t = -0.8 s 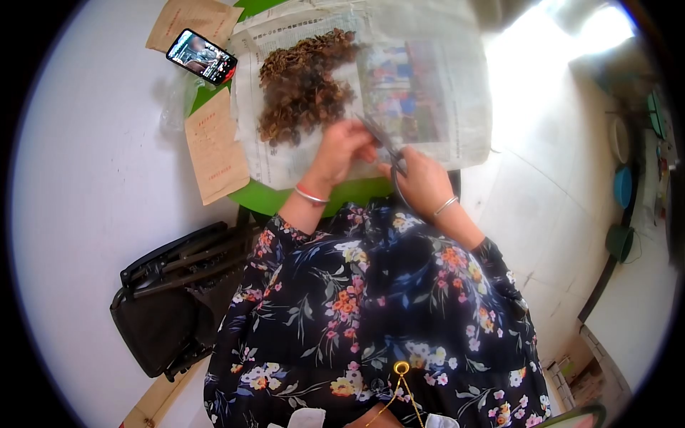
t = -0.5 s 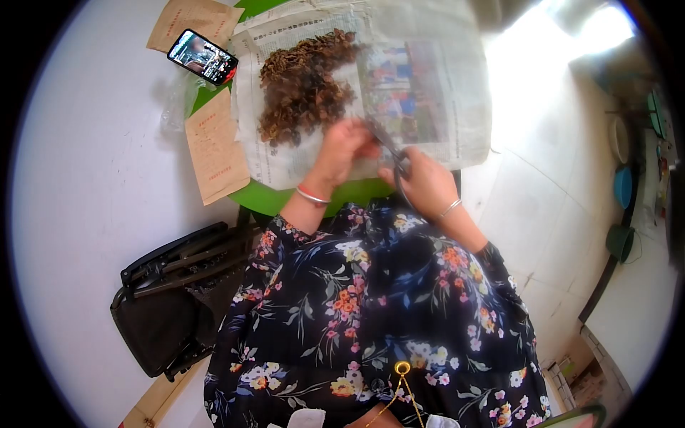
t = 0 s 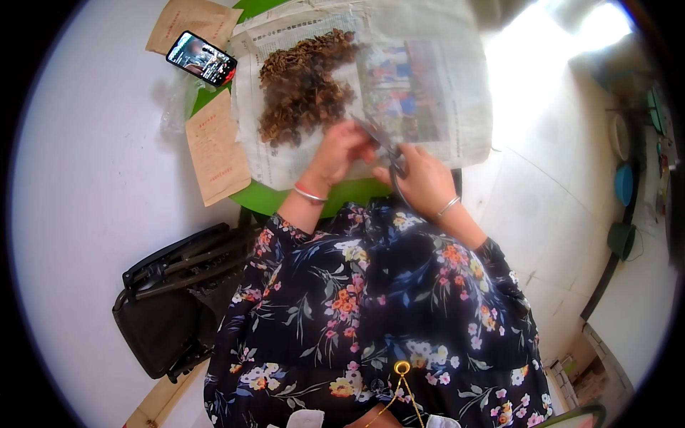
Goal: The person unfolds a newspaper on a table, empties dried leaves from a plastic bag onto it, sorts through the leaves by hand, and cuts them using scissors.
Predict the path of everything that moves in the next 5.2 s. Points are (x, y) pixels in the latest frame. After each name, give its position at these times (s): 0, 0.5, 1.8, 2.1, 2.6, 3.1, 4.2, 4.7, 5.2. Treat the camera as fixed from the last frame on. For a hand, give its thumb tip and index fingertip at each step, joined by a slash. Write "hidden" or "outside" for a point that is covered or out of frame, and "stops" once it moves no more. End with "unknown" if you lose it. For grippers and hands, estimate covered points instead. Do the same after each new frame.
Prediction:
right hand: (380, 172)/(400, 153) (380, 173)/(399, 160) (382, 171)/(402, 155) (388, 167)/(404, 160) (390, 168)/(406, 163) (384, 174)/(405, 158) (388, 171)/(409, 164) (383, 174)/(405, 158) (385, 169)/(403, 154)

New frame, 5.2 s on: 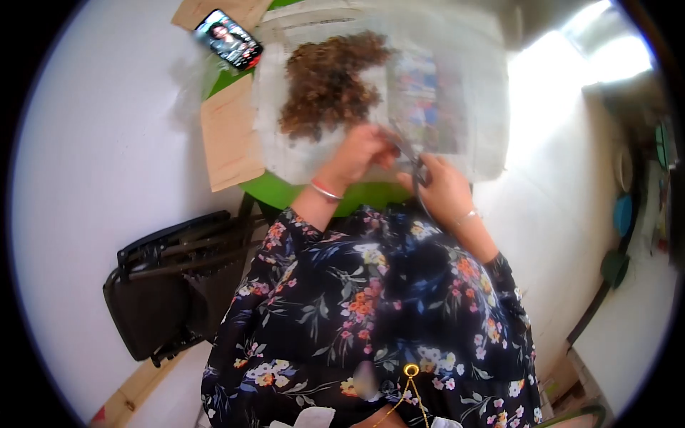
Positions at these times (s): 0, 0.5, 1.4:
right hand: (404, 177)/(421, 164) (419, 175)/(424, 171) (415, 169)/(425, 167)

